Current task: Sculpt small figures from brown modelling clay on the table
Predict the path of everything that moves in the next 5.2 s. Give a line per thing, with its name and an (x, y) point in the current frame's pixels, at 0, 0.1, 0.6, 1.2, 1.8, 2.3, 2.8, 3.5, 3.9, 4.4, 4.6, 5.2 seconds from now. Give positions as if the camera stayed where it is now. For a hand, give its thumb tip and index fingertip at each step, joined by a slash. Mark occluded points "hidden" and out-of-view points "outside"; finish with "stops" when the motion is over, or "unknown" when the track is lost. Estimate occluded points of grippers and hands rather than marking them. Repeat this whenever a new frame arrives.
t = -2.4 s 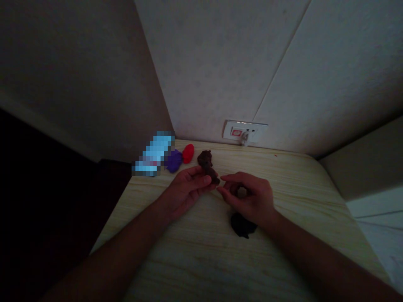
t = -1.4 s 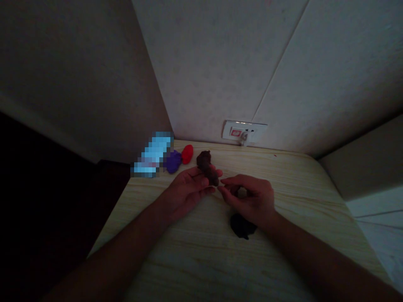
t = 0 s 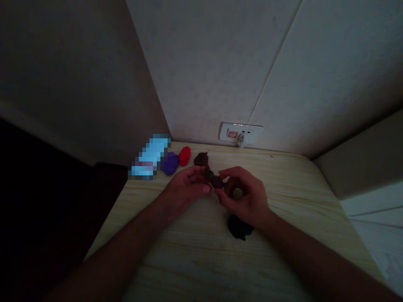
brown clay figure on a toothpick: (215, 180) (213, 179) (204, 195) stops
large brown clay lump: (201, 159) (201, 159) (201, 159) (202, 159) (219, 164) (219, 165) (219, 167) (212, 166) (211, 163) stops
left hand: (210, 188)/(208, 170) (197, 179)/(198, 163) (192, 158)/(190, 156) (210, 166)/(207, 157) (216, 173)/(223, 155) (216, 176)/(221, 160) (220, 180)/(222, 161) (224, 177)/(219, 165) (222, 171)/(216, 161) (220, 167)/(217, 160) (221, 166)/(218, 164) (213, 166)/(216, 160)
right hand: (218, 191)/(219, 176) (218, 191)/(219, 174) (212, 204)/(205, 186) (216, 192)/(210, 182) (227, 167)/(223, 158) (224, 170)/(223, 162) (226, 168)/(222, 168) (222, 171)/(220, 168) (226, 165)/(225, 166) (221, 171)/(219, 160) (222, 170)/(217, 166) (236, 158)/(232, 157)

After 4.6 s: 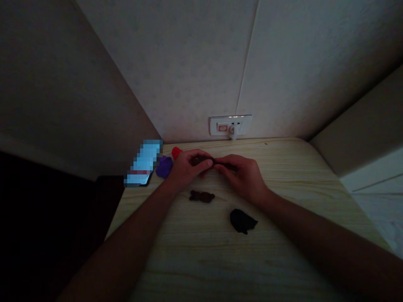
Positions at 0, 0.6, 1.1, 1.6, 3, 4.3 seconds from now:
small brown clay piece: hidden (228, 153) (222, 159) (226, 154) (213, 161) hidden
left hand: (215, 162)/(212, 160) (206, 163)/(209, 157) (200, 152)/(205, 147) (205, 158)/(210, 149) (193, 153)/(199, 146) (145, 81)/(219, 61)
right hand: (216, 166)/(211, 162) (229, 151)/(226, 151) (219, 159)/(223, 158) (223, 155)/(224, 153) (218, 161)/(213, 162) (171, 148)/(155, 39)

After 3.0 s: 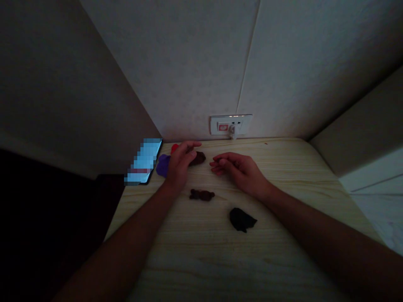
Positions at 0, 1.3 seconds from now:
left hand: (193, 152)/(200, 145) (147, 79)/(222, 59)
right hand: (218, 160)/(213, 161) (174, 147)/(158, 37)

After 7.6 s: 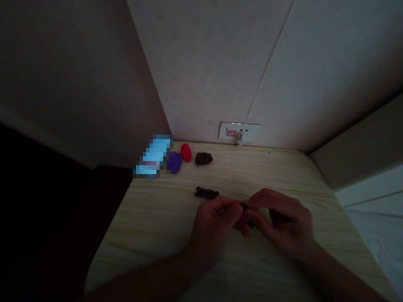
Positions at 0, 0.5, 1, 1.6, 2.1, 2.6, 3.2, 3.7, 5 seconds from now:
small brown clay piece: (244, 207) (231, 211) (218, 191) (220, 157) (221, 162) stops
black clay lump: (248, 220) (244, 219) (249, 176) (244, 172) hidden hidden (243, 167) stops
left hand: (245, 205)/(248, 210) (229, 205)/(231, 214) (216, 188)/(217, 194) (222, 158)/(222, 154) (222, 162)/(220, 162) (220, 162)/(219, 160) (219, 163)/(217, 161) (219, 162)/(218, 158) (219, 162)/(218, 157)
right hand: (246, 214)/(244, 205) (247, 227)/(235, 204) (243, 182)/(248, 170) (237, 174)/(232, 168) (229, 172)/(222, 160) (226, 175)/(218, 160) (223, 180)/(215, 158) stops

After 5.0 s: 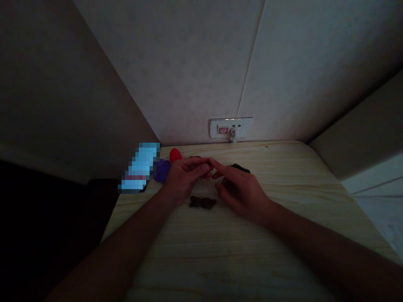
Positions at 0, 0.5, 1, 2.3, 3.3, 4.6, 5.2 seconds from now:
small brown clay piece: (211, 165) (217, 172) (218, 172) (214, 172) (210, 167) stops
left hand: (212, 166)/(211, 160) (217, 171)/(217, 177) (219, 176)/(217, 171) (215, 176)/(211, 170) (213, 169)/(210, 165) (213, 168)/(208, 165) (211, 165)/(207, 163)
right hand: (219, 187)/(209, 159) (220, 178)/(213, 170) (221, 178)/(216, 169) (221, 180)/(217, 176) (218, 187)/(209, 164) stops

